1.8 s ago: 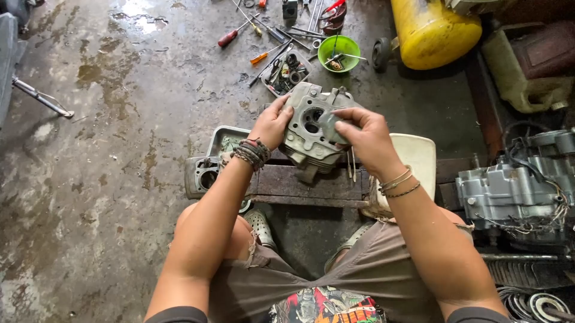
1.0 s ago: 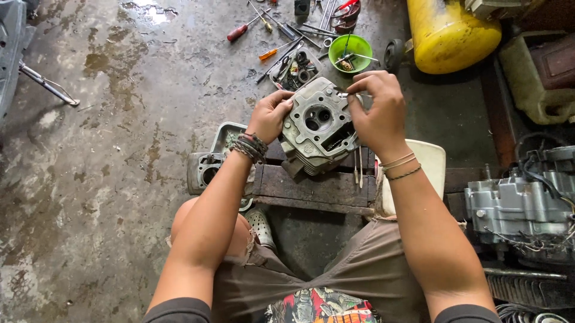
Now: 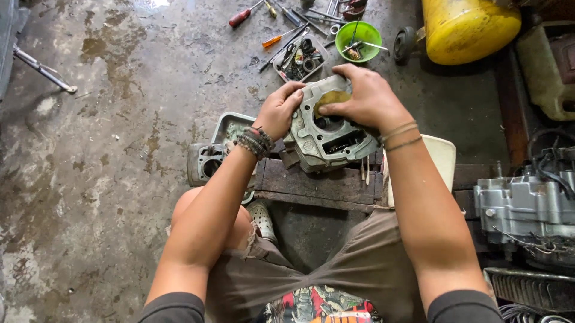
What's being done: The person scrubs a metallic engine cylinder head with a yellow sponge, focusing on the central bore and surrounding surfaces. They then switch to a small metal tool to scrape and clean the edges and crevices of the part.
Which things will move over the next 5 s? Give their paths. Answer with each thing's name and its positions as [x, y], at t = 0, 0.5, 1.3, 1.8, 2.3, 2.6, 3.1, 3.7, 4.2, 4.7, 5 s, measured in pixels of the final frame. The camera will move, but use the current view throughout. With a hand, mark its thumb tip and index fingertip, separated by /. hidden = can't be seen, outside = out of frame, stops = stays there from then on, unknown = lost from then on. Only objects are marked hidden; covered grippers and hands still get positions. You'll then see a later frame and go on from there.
thin yellow scrubbing pad: [331, 101] [330, 105] [334, 107] [341, 106] [334, 106] [336, 108] [335, 105] [336, 103] [335, 106] [342, 109] [340, 108]
right hand: [321, 113]/[333, 72] [318, 121]/[334, 87] [327, 119]/[339, 87] [331, 118]/[340, 87] [325, 118]/[339, 88] [327, 119]/[337, 88] [324, 115]/[336, 85] [325, 117]/[338, 87] [326, 118]/[337, 87] [332, 124]/[335, 89] [331, 123]/[335, 88]

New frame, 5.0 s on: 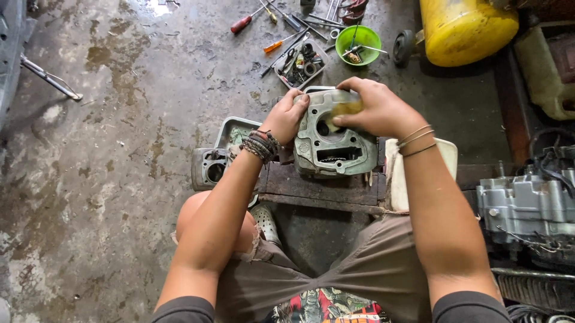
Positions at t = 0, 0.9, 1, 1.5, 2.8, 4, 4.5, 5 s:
left hand: [306, 97]/[307, 98] [307, 97]/[307, 98] [307, 97]/[307, 98] [307, 98]/[308, 99] [321, 112]/[318, 110] [314, 107]/[308, 95] stops
right hand: [334, 125]/[337, 92] [327, 124]/[338, 90] [328, 123]/[338, 90] [337, 126]/[338, 91] [340, 110]/[352, 99] [335, 118]/[344, 87] stops

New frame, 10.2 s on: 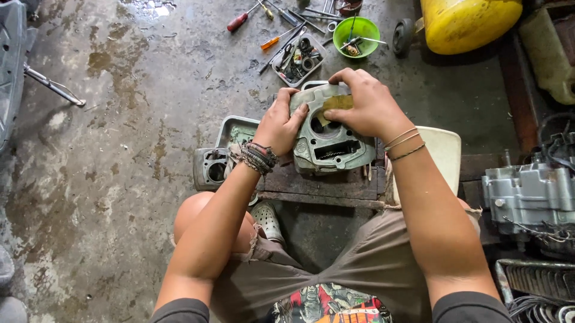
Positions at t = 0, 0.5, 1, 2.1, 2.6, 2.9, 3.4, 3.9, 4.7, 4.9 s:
thin yellow scrubbing pad: [335, 105] [327, 101] [333, 102] [333, 106] [375, 69] [366, 86] [329, 104] [333, 102] [339, 104] [329, 105]
right hand: [326, 116]/[333, 83] [317, 115]/[336, 83] [323, 116]/[331, 85] [327, 115]/[331, 83] [360, 74]/[359, 66] [348, 95]/[353, 89] [321, 117]/[334, 80] [324, 119]/[332, 84] [329, 119]/[339, 85] [316, 120]/[338, 85]

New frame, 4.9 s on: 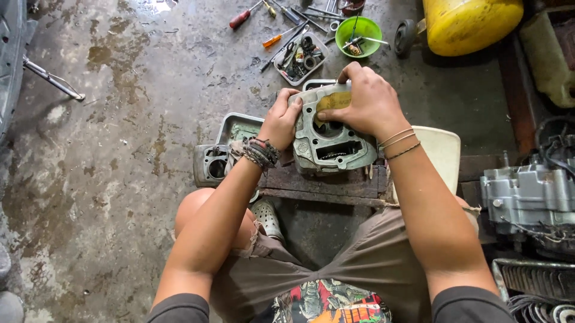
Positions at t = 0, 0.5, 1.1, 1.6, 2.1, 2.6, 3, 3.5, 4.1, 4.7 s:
thin yellow scrubbing pad: [332, 103] [340, 103] [333, 102] [339, 99] [331, 100] [340, 100] [368, 78] [331, 109] [336, 97] [337, 107]
left hand: [298, 98]/[302, 92] [299, 100]/[301, 95] [299, 99]/[299, 97] [299, 100]/[298, 97] [299, 99]/[299, 98] [299, 100]/[300, 97] [300, 101]/[300, 97] [298, 103]/[294, 106] [312, 112]/[311, 109] [320, 115]/[317, 111]
right hand: [319, 118]/[342, 83] [331, 116]/[340, 85] [318, 116]/[338, 81] [325, 113]/[338, 83] [315, 119]/[341, 82] [328, 114]/[340, 83] [352, 80]/[361, 80] [327, 112]/[341, 104] [336, 95]/[351, 100] [326, 112]/[337, 105]

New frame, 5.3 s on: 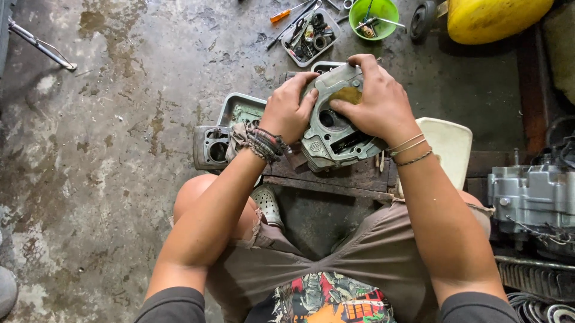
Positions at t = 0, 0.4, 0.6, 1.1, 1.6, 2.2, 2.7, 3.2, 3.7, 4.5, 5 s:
left hand: [315, 90]/[318, 75] [316, 94]/[318, 80] [314, 94]/[319, 80] [315, 95]/[316, 81] [314, 94]/[316, 81] [316, 96]/[317, 81] [315, 96]/[316, 81] [316, 97]/[313, 85] [314, 98]/[311, 87] stops

